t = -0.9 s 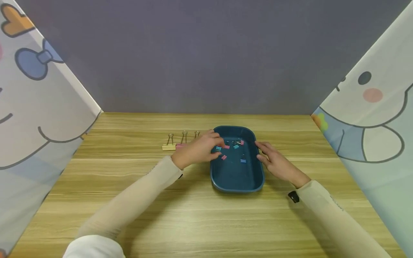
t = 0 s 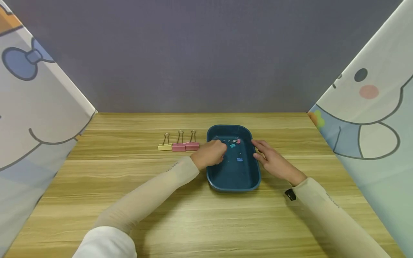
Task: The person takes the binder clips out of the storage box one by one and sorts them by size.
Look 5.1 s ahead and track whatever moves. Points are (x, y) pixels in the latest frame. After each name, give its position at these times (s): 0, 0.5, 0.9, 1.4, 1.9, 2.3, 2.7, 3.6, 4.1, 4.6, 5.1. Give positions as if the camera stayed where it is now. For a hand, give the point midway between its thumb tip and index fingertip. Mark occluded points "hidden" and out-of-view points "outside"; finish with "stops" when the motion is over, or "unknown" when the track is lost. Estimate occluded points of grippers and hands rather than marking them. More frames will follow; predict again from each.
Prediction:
small pink binder clip: hidden hidden hidden hidden (211, 144) (188, 149) (193, 156) (197, 160) (197, 160) (197, 160) hidden
left hand: (221, 159) (223, 157) (224, 158) (223, 156) (209, 145) (191, 150) (193, 158) (197, 164) (194, 153) (198, 150) (212, 153)

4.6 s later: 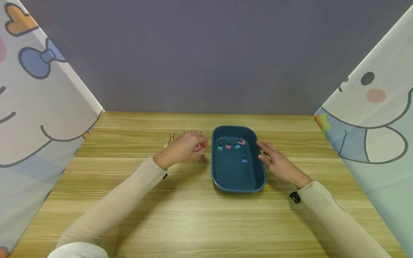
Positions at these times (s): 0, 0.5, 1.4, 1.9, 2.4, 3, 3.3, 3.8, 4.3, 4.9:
left hand: (204, 150) (218, 153) (236, 154) (239, 156) (242, 160) (244, 163) (245, 165) (243, 167) stops

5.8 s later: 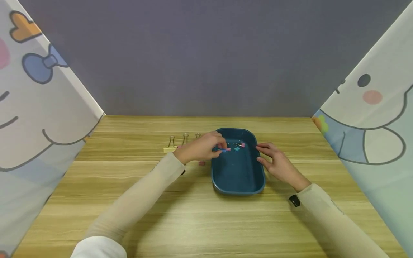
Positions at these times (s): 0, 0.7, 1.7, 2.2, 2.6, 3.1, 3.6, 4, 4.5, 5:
small blue binder clip: (223, 150) (203, 155) (194, 162) stops
left hand: (223, 153) (202, 157) (192, 165) (192, 165) (192, 164) (200, 153) (205, 151) (212, 150) (218, 146) (220, 144)

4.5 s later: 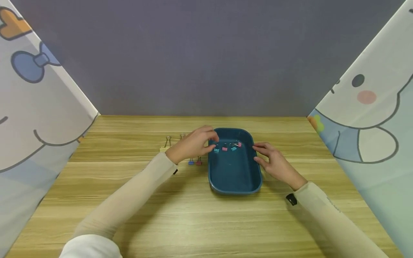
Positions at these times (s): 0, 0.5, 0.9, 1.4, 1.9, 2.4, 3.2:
left hand: (216, 146) (217, 144) (220, 149) (221, 152) (218, 153) stops

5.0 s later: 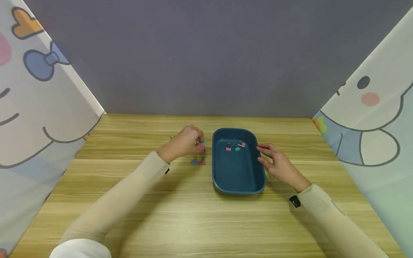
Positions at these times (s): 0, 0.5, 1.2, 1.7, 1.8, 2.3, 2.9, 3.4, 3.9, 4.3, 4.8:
small teal binder clip: (203, 144) (190, 153) (186, 162) stops
left hand: (201, 145) (187, 155) (182, 164) (182, 163) (183, 160) (195, 152) (213, 148) (228, 145) (233, 150) stops

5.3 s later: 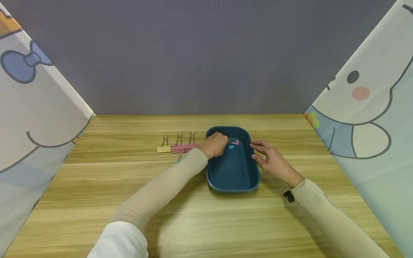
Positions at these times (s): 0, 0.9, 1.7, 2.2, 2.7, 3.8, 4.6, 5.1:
small pink binder clip: hidden hidden (229, 147) (218, 139) (197, 143) (170, 162) stops
left hand: (221, 150) (225, 150) (230, 149) (218, 141) (198, 143) (168, 166) (166, 165) (170, 163)

